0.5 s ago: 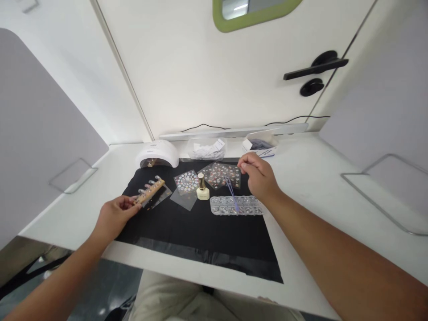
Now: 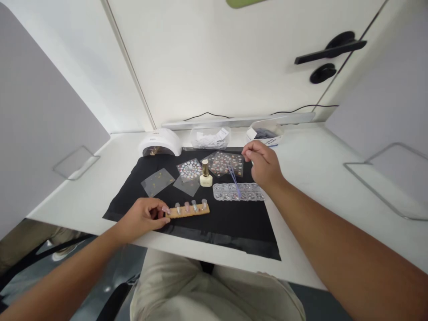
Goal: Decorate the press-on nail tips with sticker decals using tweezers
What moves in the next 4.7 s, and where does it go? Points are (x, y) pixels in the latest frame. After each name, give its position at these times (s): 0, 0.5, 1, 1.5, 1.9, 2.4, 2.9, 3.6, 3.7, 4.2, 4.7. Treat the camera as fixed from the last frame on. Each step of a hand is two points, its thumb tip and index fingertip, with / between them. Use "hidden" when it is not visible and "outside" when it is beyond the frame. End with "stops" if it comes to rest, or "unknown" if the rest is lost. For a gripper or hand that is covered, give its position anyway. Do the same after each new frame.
wooden holder with press-on nail tips: (188, 210) (193, 204) stops
left hand: (168, 218)/(167, 215) (149, 156)/(151, 152) (164, 136)/(163, 129) (162, 137)/(161, 129) (164, 166)/(168, 169) (160, 188)/(162, 186) (168, 212)/(172, 208) (170, 216)/(171, 209) (169, 211)/(172, 205) (170, 206)/(174, 212) (170, 205)/(173, 211)
right hand: (237, 148)/(236, 142) (238, 153)/(236, 148) (237, 159)/(237, 156) (234, 160)/(233, 155) (235, 163)/(236, 168) (241, 175)/(236, 176) (239, 178)/(224, 176) (235, 177)/(229, 182) stops

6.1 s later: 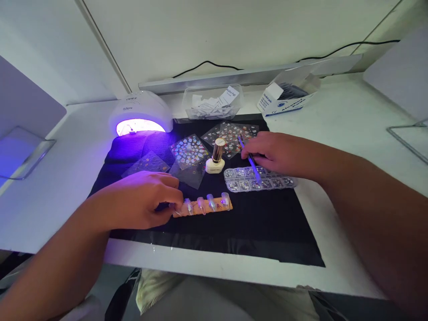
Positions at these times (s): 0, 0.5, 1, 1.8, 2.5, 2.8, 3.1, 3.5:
wooden holder with press-on nail tips: (202, 206) (201, 206) (202, 206) (202, 206) (200, 203) (199, 203) (199, 205) (180, 210)
left hand: (169, 208)/(175, 217) (164, 207)/(173, 207) (161, 224)/(162, 223) (179, 239)/(180, 210) (175, 243)/(181, 215) (165, 222)/(164, 202) (170, 215)/(172, 208) (169, 233)/(164, 236)
right hand: (253, 157)/(241, 161) (252, 157)/(241, 161) (253, 156)/(240, 160) (252, 155)/(237, 157) (253, 156)/(239, 158) (243, 161)/(241, 157) stops

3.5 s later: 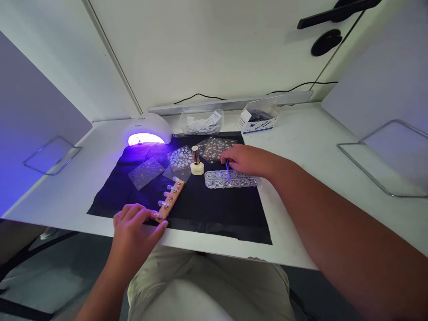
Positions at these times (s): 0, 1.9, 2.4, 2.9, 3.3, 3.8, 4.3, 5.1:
wooden holder with press-on nail tips: (170, 200) (196, 208) stops
purple tweezers: (227, 167) (232, 169) (233, 167) (229, 168) (225, 163) (220, 161) (220, 162) (226, 159)
left hand: (160, 217)/(155, 220) (170, 202)/(176, 200) (175, 213)/(179, 202) (163, 185)/(170, 185) (168, 177)/(170, 180) (169, 177)/(170, 179) (172, 175)/(174, 179) (176, 174)/(167, 183)
right hand: (221, 167)/(220, 162) (227, 167)/(223, 159) (226, 165)/(223, 157) (224, 165)/(221, 157) (223, 160)/(222, 152) (223, 158)/(221, 150) (218, 154)/(217, 145) (270, 112)/(276, 104)

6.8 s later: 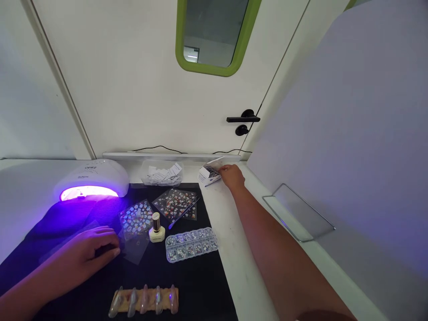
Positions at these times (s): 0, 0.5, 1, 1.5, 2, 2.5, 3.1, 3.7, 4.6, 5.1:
white alcohol pad packet: hidden hidden hidden (207, 180) (143, 286) (142, 304) outside outside (151, 284) (143, 316)
right hand: (218, 171)/(222, 168) (216, 172)/(220, 169) (219, 169)/(224, 164) (207, 176)/(208, 167) (158, 262)/(158, 276) (149, 279)/(156, 301) (145, 293)/(163, 316) (144, 315)/outside (164, 256)/(173, 278) (150, 279)/(167, 291)

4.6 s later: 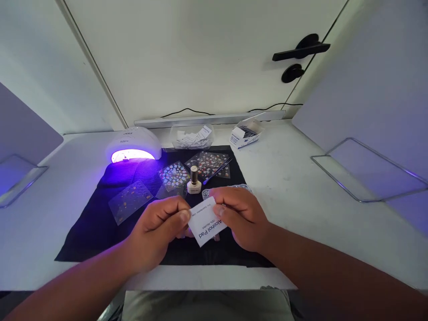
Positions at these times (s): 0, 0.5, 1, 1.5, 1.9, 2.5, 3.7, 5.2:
white alcohol pad packet: (207, 221) (201, 243) (196, 253) (196, 232) (209, 216) (208, 228) (199, 249) (209, 217)
left hand: (195, 210)/(185, 233) (198, 217)/(193, 232) (194, 227)/(178, 239) (185, 208)/(180, 230) (188, 222)/(194, 236) (191, 220)/(187, 228) (200, 231)/(178, 244) (197, 222)/(195, 234)
right hand: (214, 203)/(225, 221) (202, 220)/(220, 229) (199, 229)/(222, 245) (203, 220)/(212, 231) (211, 198)/(219, 210) (211, 198)/(206, 210) (205, 230)/(216, 253) (211, 199)/(222, 214)

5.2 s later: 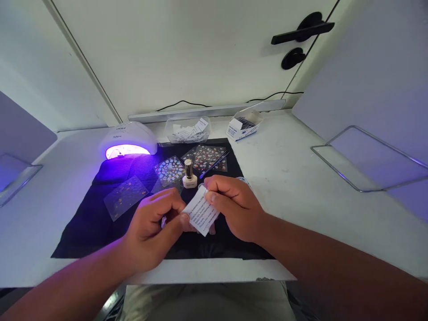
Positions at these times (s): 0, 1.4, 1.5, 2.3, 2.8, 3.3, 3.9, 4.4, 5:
white alcohol pad packet: (202, 210) (192, 251) (189, 241) (226, 196) (222, 184) (212, 180) (198, 201) (200, 195) (198, 204)
torn white wrapper strip: hidden hidden (180, 233) (166, 187) hidden hidden hidden hidden hidden
left hand: (189, 216)/(188, 227) (189, 230)/(168, 244) (179, 215)/(161, 234) (154, 181)/(158, 187) (193, 117)/(188, 115) (171, 146)/(172, 147) (184, 199)/(189, 201) (187, 202)/(189, 206) (185, 208)/(197, 209)
right hand: (205, 192)/(216, 206) (197, 237)/(209, 259) (198, 255)/(206, 263) (236, 177)/(249, 199) (223, 178)/(219, 175) (222, 171)/(219, 181) (207, 197)/(196, 199) (208, 190)/(200, 193) (204, 203)/(200, 198)

